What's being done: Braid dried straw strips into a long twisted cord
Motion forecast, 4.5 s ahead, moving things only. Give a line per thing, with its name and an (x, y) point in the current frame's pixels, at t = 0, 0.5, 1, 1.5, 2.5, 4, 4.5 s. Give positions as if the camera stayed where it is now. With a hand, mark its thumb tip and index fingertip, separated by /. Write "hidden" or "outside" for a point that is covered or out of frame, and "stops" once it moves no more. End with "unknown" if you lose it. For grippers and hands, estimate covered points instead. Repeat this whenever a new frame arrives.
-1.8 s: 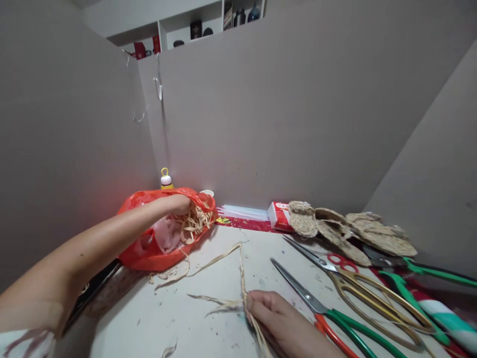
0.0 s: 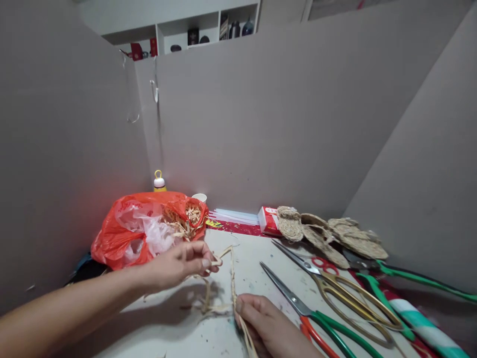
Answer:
braided straw cord: (234, 294) (235, 299) (238, 293) (232, 297) (239, 280) (234, 290) (234, 288)
dried straw strip: (205, 282) (229, 306) (227, 299) (224, 314) (216, 272) (199, 285) (201, 286)
left hand: (214, 266)/(208, 270) (220, 331)/(229, 331) (223, 330)/(238, 314) (217, 331)/(225, 322) (205, 299)/(203, 305) (196, 260)/(196, 269) (192, 272)/(192, 280)
right hand: (231, 301)/(247, 325) (233, 296)/(245, 320) (235, 293)/(241, 313) (230, 302)/(239, 316) (240, 285)/(237, 297) (233, 291)/(232, 312) (234, 294)/(233, 312)

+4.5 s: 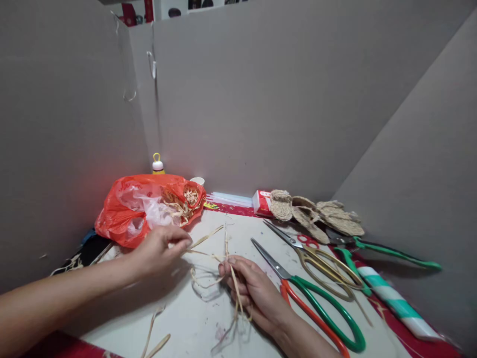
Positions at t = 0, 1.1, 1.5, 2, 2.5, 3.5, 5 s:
dried straw strip: (198, 254) (210, 268) (214, 281) (213, 286) (212, 289) (207, 286) hidden
left hand: (190, 242)/(191, 249) (216, 252)/(210, 254) (222, 261)/(223, 266) (222, 267)/(222, 270) (226, 267)/(224, 263) (231, 266)/(224, 267) (223, 267)/(218, 273)
right hand: (227, 259)/(225, 273) (224, 260)/(222, 278) (226, 262)/(223, 281) (225, 263)/(228, 278) (225, 265)/(231, 276) (226, 263)/(226, 275) (231, 267)/(239, 279)

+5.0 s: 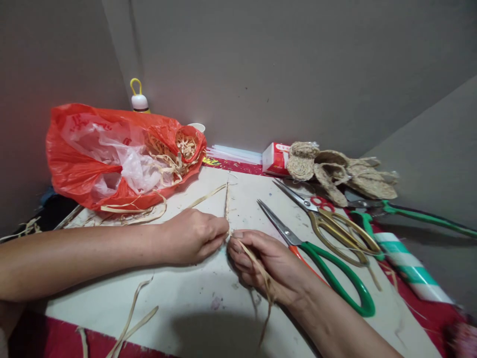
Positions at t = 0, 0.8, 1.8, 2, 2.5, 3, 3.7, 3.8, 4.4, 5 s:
left hand: (222, 238)/(215, 245) (232, 233)/(225, 232) (229, 238)/(222, 243) (230, 239)/(227, 247) (235, 239)/(230, 245) (237, 242)/(231, 244) (232, 234)/(225, 237) (233, 235)/(225, 238) (226, 237)/(227, 248) (230, 248)/(231, 250)
right hand: (233, 238)/(242, 252) (231, 233)/(238, 254) (230, 246)/(239, 266) (228, 244)/(227, 265) (225, 254)/(225, 271) (229, 267)/(223, 266) (235, 228)/(224, 237) (223, 234)/(218, 250) (225, 233)/(225, 253) (225, 235)/(233, 258)

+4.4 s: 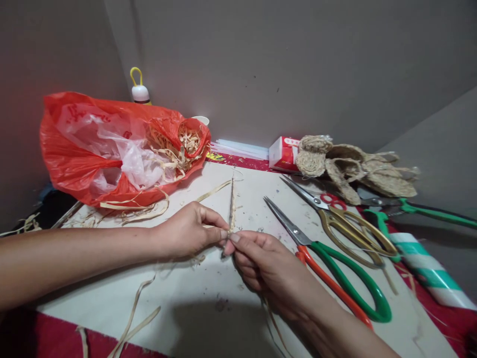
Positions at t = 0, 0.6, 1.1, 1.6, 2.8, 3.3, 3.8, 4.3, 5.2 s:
left hand: (231, 236)/(232, 247) (236, 248)/(236, 250) (230, 255)/(233, 251) (233, 239)/(231, 249) (236, 244)/(232, 252) (237, 242)/(226, 252) (241, 245)/(233, 252) (242, 246)/(233, 249) (239, 248)/(232, 257)
right hand: (230, 231)/(230, 253) (230, 234)/(239, 259) (228, 234)/(239, 259) (228, 234)/(234, 254) (234, 248)/(240, 266) (237, 246)/(254, 272) (237, 263)/(235, 272) (218, 328)/(240, 347) (233, 239)/(242, 265)

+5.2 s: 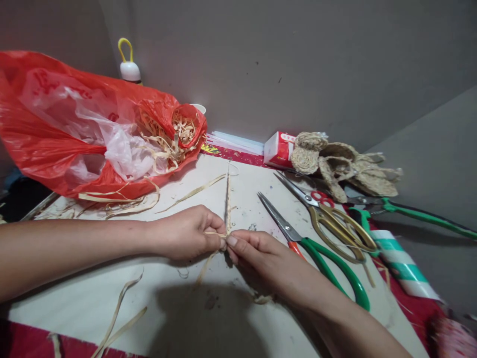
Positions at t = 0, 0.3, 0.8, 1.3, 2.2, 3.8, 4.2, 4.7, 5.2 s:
left hand: (232, 246)/(225, 255) (222, 248)/(222, 264) (230, 268)/(231, 270) (221, 233)/(226, 224) (224, 243)/(214, 254) (227, 244)/(219, 256) (231, 242)/(216, 253) stops
right hand: (226, 236)/(234, 263) (227, 243)/(229, 262) (222, 240)/(234, 271) (222, 237)/(219, 254) (222, 246)/(230, 269) (247, 251)/(260, 290) (226, 237)/(230, 253) (265, 213)/(267, 226) (224, 238)/(226, 267)

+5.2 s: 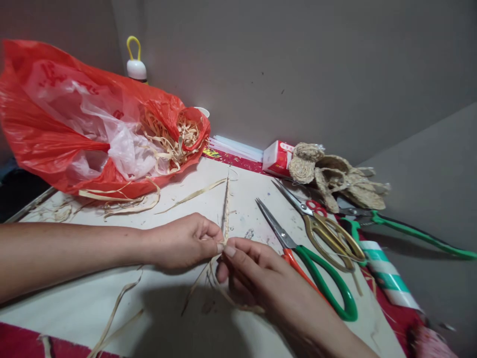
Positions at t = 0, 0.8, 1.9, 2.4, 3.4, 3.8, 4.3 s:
left hand: (233, 247)/(217, 261) (222, 255)/(222, 275) (221, 262)/(210, 265) (211, 244)/(199, 252) (222, 258)/(218, 262) (225, 253)/(216, 261) (229, 252)/(218, 262)
right hand: (225, 243)/(226, 271) (224, 248)/(227, 271) (221, 248)/(225, 271) (220, 252)/(221, 269) (218, 254)/(223, 273) (221, 257)/(241, 279) (231, 258)/(246, 282)

